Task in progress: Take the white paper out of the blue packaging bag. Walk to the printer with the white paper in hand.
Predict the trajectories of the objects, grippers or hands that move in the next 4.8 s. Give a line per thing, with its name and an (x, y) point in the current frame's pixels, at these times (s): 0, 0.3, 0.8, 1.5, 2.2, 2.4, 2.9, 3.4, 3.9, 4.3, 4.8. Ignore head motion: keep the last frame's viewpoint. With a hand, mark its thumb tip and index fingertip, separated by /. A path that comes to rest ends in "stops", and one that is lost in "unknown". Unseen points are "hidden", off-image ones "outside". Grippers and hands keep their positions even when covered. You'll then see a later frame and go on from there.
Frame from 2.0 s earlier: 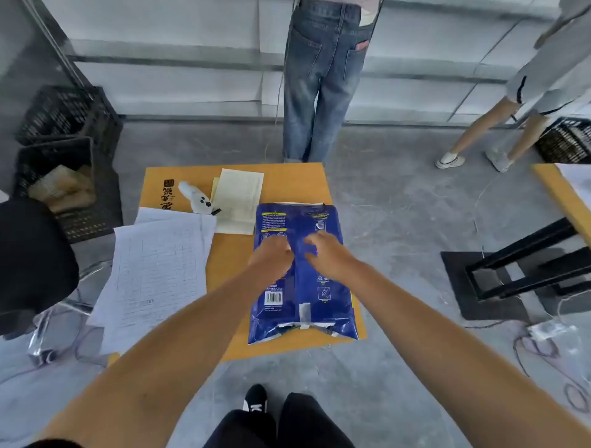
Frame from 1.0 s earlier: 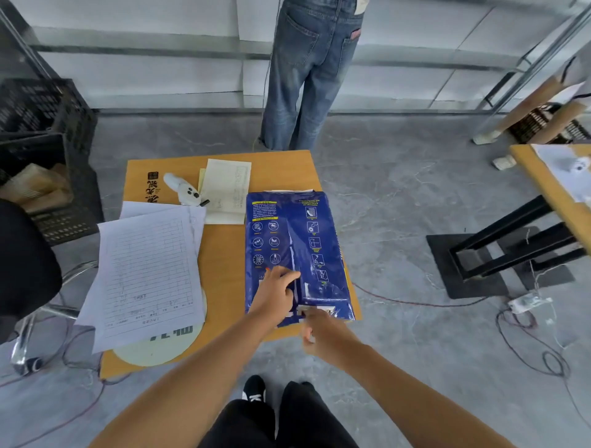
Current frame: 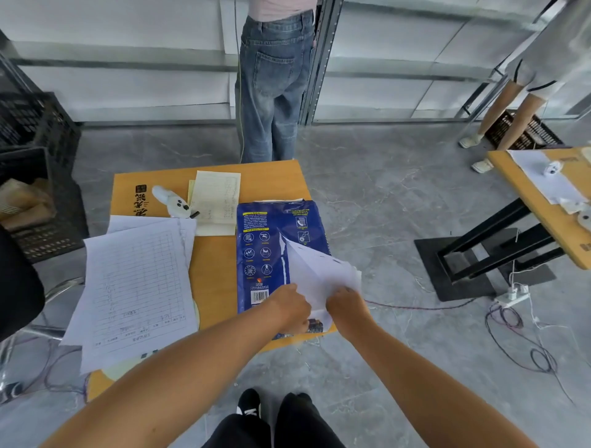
blue paper packaging bag: (284, 265) (287, 266) (285, 263) (284, 259) (283, 244) stops
stack of white paper: (307, 289) (307, 289) (307, 289) (297, 292) (300, 301) (298, 301) (296, 307) (293, 313) (290, 323) (288, 364) outside
left hand: (305, 309)/(292, 310) (265, 295)/(262, 302) (246, 327)/(241, 315) (248, 310)/(241, 316) (236, 323)/(243, 333) (235, 324)/(245, 334) (246, 331)/(244, 330) (254, 316)/(256, 335) (256, 306)/(258, 305) (263, 351)/(261, 334) outside/(260, 444)
right hand: (344, 313)/(337, 306) (344, 310)/(348, 296) (341, 309)/(341, 316) (333, 299)/(336, 307) (339, 320)/(340, 325) (338, 314)/(335, 319) (329, 322)/(328, 318) (321, 303)/(325, 310) (318, 308)/(316, 308) (322, 329)/(321, 319) outside/(341, 422)

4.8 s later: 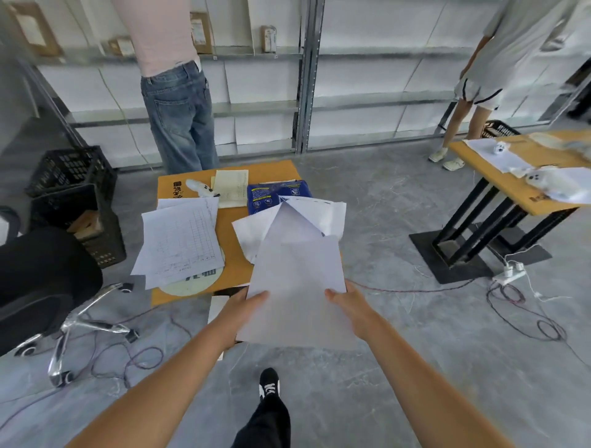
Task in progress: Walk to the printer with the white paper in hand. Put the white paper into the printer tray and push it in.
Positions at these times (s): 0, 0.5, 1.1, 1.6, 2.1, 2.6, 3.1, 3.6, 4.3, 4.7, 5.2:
stack of white paper: (297, 291) (395, 324) hidden hidden hidden hidden hidden hidden hidden hidden hidden
left hand: (270, 291)/(271, 287) (352, 309)/(356, 303) outside unknown
right hand: (327, 293)/(325, 281) (445, 359)/(452, 326) unknown

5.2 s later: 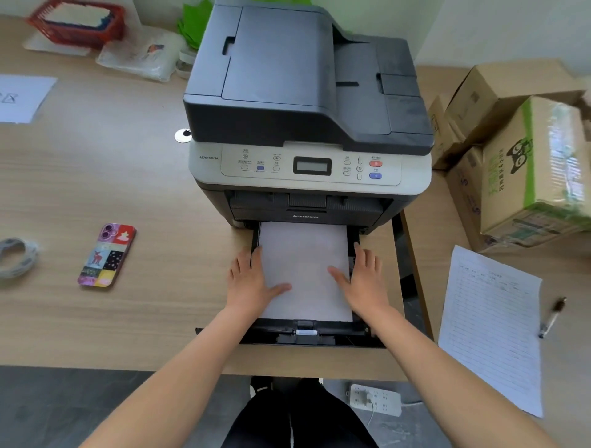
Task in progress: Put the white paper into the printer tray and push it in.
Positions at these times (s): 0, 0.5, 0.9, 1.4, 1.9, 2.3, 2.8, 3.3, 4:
black printer paper tray: (306, 290) (304, 291) (304, 293) (304, 292) (300, 298) (299, 282) (302, 246) (307, 228) (310, 233)
left hand: (288, 281)/(256, 248) (234, 283)/(249, 278) (234, 301)/(256, 284) (248, 285)/(255, 275) (283, 370)/(279, 379) (279, 327)/(278, 331) (281, 271)/(277, 275) (288, 236)/(284, 243) (301, 221)/(301, 218)
right hand: (330, 268)/(358, 245) (364, 296)/(364, 282) (362, 301)/(352, 301) (348, 292)/(361, 281) (310, 353)/(304, 367) (323, 340)/(325, 324) (341, 271)/(325, 267) (340, 244)/(325, 244) (327, 223)/(317, 222)

